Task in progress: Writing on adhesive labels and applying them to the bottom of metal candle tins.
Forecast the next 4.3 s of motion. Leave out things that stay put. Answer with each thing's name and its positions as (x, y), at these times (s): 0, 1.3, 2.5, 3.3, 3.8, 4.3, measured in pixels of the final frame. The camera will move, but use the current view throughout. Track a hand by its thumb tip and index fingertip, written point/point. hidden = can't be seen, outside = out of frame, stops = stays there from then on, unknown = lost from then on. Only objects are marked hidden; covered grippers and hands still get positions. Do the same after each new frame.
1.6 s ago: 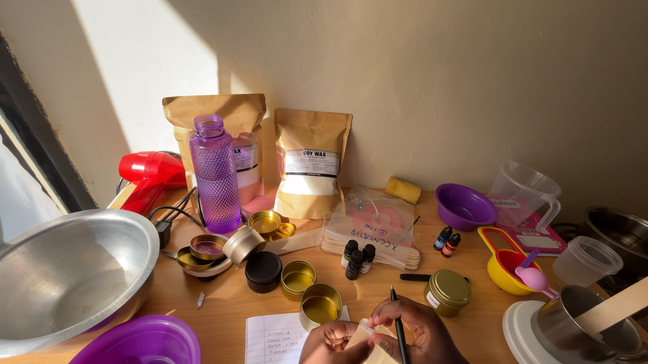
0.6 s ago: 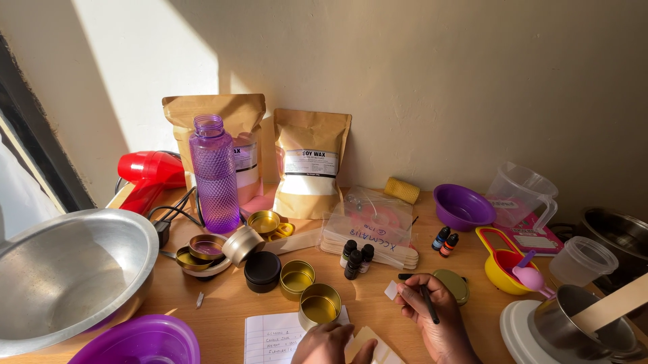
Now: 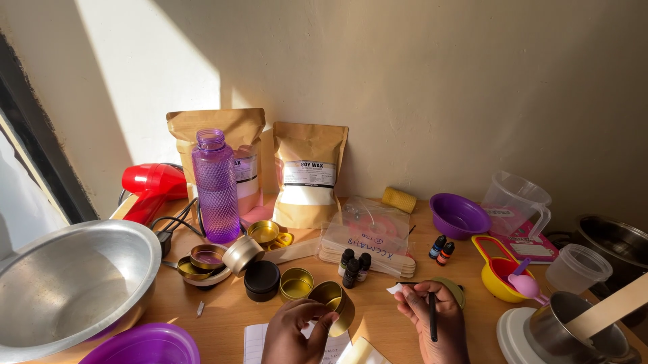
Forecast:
black pen: (432, 316) (406, 343) (396, 343) (392, 337) (399, 332) (405, 334)
small white adhesive label: (395, 289) (373, 311) (365, 319) (353, 326) (363, 327) (362, 322)
large gold candle tin: (331, 306) (362, 316) (355, 319) (349, 323) (355, 316) (356, 315)
left hand: (335, 314)/(335, 317) (353, 329)/(348, 337) (342, 324)/(342, 325) (328, 305)/(334, 310) (357, 325)/(346, 297) (361, 340)/(346, 292)
right hand: (409, 293)/(419, 290) (372, 330)/(382, 334) (374, 344)/(369, 342) (366, 334)/(354, 302) (371, 323)/(362, 296) (382, 315)/(367, 293)

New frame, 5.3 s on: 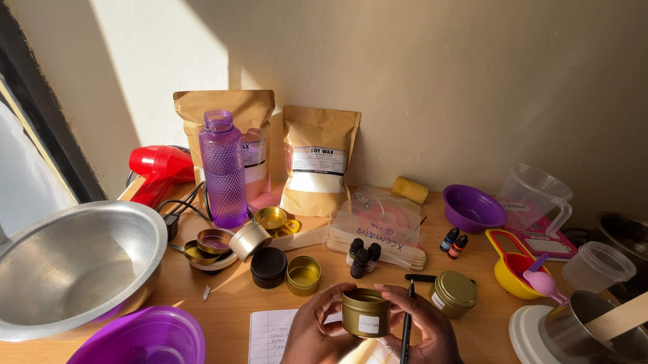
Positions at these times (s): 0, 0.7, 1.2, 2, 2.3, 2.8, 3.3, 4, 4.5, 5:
black pen: (407, 326) (399, 322) (398, 319) (399, 323) (399, 316) (372, 315) (385, 325) (384, 338) (391, 326) (389, 327)
small white adhesive label: (369, 324) (371, 323) (373, 322) (373, 326) (374, 323) hidden hidden (355, 333) (360, 328) (355, 332)
large gold candle tin: (366, 312) (357, 307) (369, 303) (369, 307) (372, 302) (351, 295) (358, 314) (352, 322) stops
rose-gold tin lid: (215, 241) (215, 241) (215, 241) (245, 232) (258, 228) (333, 282) (344, 296) (346, 299) (355, 303) (356, 308)
left hand: (368, 333)/(356, 288) (373, 337)/(366, 289) (290, 256)/(275, 235) (213, 235)/(218, 240) (251, 234)/(251, 240) (310, 267)/(325, 271) (327, 289)/(335, 280) (350, 309)/(346, 284) (355, 347)/(351, 292) (351, 337)/(354, 295)
right hand: (379, 332)/(385, 294) (373, 350)/(374, 282) (373, 336)/(372, 277) (371, 339)/(372, 278) (373, 338)/(378, 271) (347, 324)/(364, 270) (360, 347)/(362, 281) (357, 346)/(346, 288) (363, 351)/(366, 293) (368, 344)/(366, 296)

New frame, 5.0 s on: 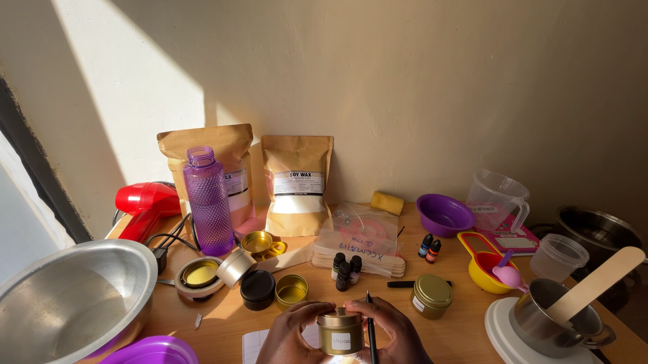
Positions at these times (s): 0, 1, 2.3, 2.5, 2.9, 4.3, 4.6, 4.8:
black pen: (372, 332) (398, 331) (389, 339) (363, 341) (366, 340) (397, 339) (394, 329) (389, 325)
small white adhesive label: (341, 341) hidden (432, 287) stops
sheet of adhesive labels: (354, 352) (354, 352) (354, 352) (348, 352) (351, 350) (355, 341) (372, 326) (372, 326)
large gold candle tin: (340, 335) (358, 320) (441, 283) stops
rose-gold tin lid: (340, 317) (359, 305) (446, 272) stops
small gold candle tin: (292, 291) (292, 291) (308, 291) (310, 289) (314, 290) (309, 294) stops
black lidded candle tin: (257, 289) (257, 289) (257, 289) (257, 289) (257, 289) (257, 289) (257, 289) (270, 293)
lined paper with handwritten list: (267, 347) (267, 347) (267, 347) (267, 347) (267, 347) (282, 341) (252, 342) (252, 342)
left hand: (338, 346)/(338, 306) (332, 336)/(336, 283) (293, 288)/(303, 291) (305, 300)/(311, 295) (305, 306)/(315, 297) (355, 363)/(356, 347) (319, 320)/(312, 311) (265, 292)/(265, 281)
right hand: (354, 350)/(348, 305) (365, 333)/(367, 286) (361, 328)/(362, 334) outside/(342, 343) outside/(347, 347) (378, 347)/(392, 333) (381, 325)/(393, 317) (375, 314)/(385, 316)

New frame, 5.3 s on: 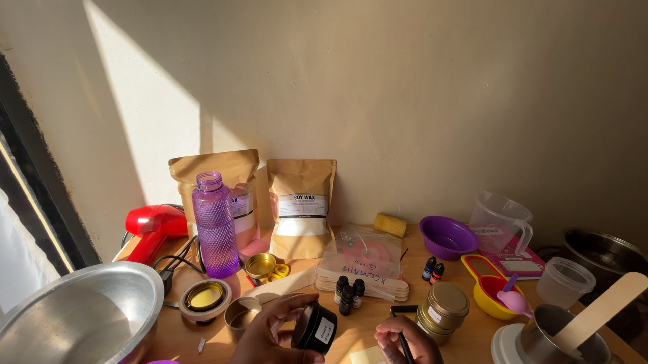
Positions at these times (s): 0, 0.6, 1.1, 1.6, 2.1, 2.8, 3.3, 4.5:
black pen: (404, 345) (374, 346) (379, 348) outside (383, 349) (462, 319) (464, 318) (457, 317)
black lidded candle tin: (315, 329) (345, 353) (346, 349) (334, 327) (355, 347) (459, 284) (462, 286) (456, 285)
left hand: (321, 361)/(317, 298) outside/(344, 330) (344, 358)/(349, 332) (344, 350)/(331, 314) (347, 359)/(357, 335) (333, 342)/(336, 336) (325, 344)/(327, 342) (332, 350)/(337, 343)
right hand: (382, 336)/(378, 331) outside/(352, 331) outside/(356, 328) (358, 359)/(373, 362) outside/(359, 320) (448, 297)/(479, 268) (452, 299)/(477, 271) (445, 303)/(473, 273)

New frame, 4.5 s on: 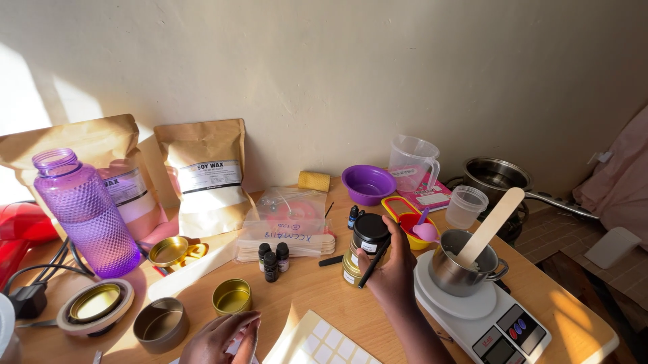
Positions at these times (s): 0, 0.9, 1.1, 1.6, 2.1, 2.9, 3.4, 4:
black pen: (374, 263) (377, 260) (392, 263) (350, 312) (337, 293) (345, 284) (331, 273) (306, 305)
sheet of adhesive labels: (324, 344) (324, 344) (324, 344) (324, 344) (324, 344) (324, 344) (324, 344) (293, 314)
left hand: (256, 326)/(261, 318) (253, 324)/(261, 316) (252, 323)/(259, 317) (249, 322)/(256, 314) (247, 319)/(233, 297) (232, 320)/(244, 306) (239, 315)/(242, 305) (239, 292)/(248, 290)
right hand: (362, 253)/(385, 218) (359, 252)/(389, 216) (373, 243)/(417, 217) (323, 281)/(316, 273) (302, 299)/(292, 303) (311, 291)/(316, 286) (297, 292)/(302, 286) (292, 339)/(292, 317)

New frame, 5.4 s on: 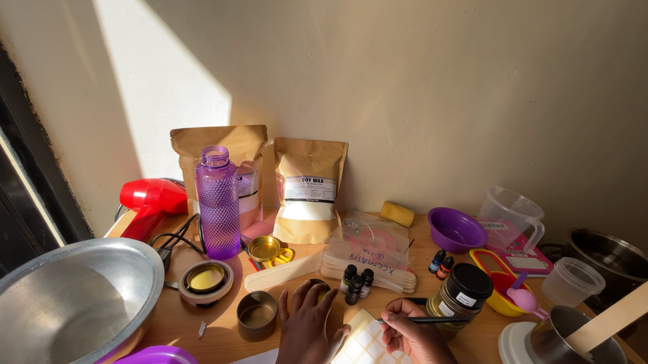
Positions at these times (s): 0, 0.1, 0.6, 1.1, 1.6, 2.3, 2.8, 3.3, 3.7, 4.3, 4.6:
black pen: (425, 320) (431, 321) (422, 322) (412, 319) (404, 325) (392, 328) (390, 332) stops
left hand: (347, 330)/(337, 291) (348, 322)/(337, 288) (351, 341)/(351, 338) (348, 339)/(351, 341) (342, 343)/(351, 342) stops
right hand: (386, 315)/(388, 318) (390, 316)/(394, 315) (383, 326)/(390, 322) (375, 332)/(381, 328) (366, 344)/(372, 338) (362, 353)/(367, 351) stops

